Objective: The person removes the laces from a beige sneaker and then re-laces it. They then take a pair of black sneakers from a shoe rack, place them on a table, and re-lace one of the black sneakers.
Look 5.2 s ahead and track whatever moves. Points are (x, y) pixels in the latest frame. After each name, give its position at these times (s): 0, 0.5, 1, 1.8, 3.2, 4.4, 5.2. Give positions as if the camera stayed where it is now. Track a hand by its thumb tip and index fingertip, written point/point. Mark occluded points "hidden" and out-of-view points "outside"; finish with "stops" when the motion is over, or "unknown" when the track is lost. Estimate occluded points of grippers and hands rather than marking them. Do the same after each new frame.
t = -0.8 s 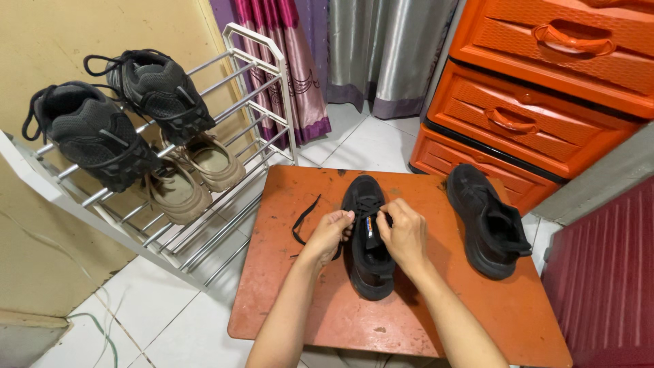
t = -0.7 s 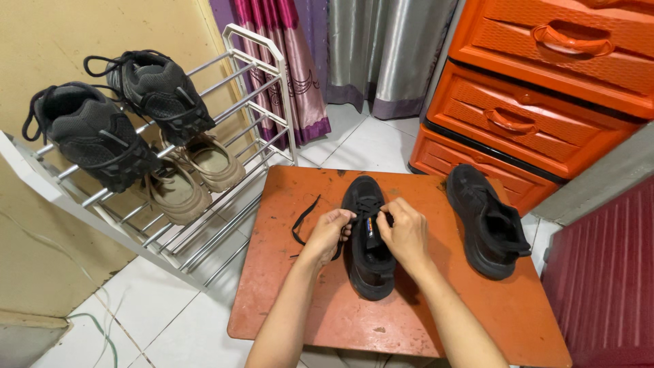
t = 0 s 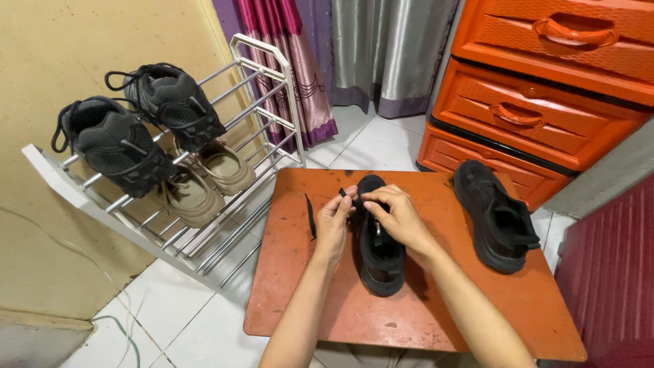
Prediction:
black shoelace: (354, 202) (341, 201) (341, 191) (349, 185) (353, 220) (392, 212) (396, 214)
left hand: (348, 199)/(355, 192) (311, 184)/(319, 182) (316, 159)/(320, 165) (332, 166)/(339, 167) (295, 124)/(293, 119) (389, 220)/(388, 218) (373, 221)/(363, 207)
right hand: (368, 205)/(365, 198) (364, 210)/(365, 210) (365, 209)/(363, 198) (356, 194)/(355, 197) (393, 220)/(400, 214) (402, 216)/(394, 216) (479, 191)/(475, 196)

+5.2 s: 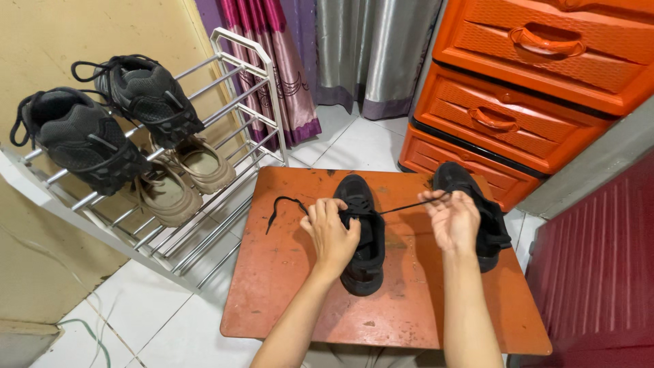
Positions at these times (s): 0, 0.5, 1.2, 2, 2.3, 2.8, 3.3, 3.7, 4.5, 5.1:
black shoelace: (376, 213) (376, 213) (375, 214) (369, 214) (370, 212) (369, 212) (372, 213) (359, 211) stops
left hand: (354, 220)/(343, 206) (359, 223)/(345, 225) (348, 222)/(337, 227) (355, 215)/(361, 208) (360, 220)/(361, 214) (368, 217)/(361, 216) (370, 211)/(361, 208) (337, 206)/(332, 205) (343, 220)/(342, 229) (336, 214)/(335, 216)
right hand: (456, 190)/(452, 194) (422, 200)/(428, 188) (424, 196)/(421, 201) (384, 224)/(377, 214) (380, 219)/(377, 212) (377, 214)/(376, 220) (375, 213)/(374, 225) (378, 217)/(374, 213) (384, 220)/(381, 223) (388, 219)/(384, 219)

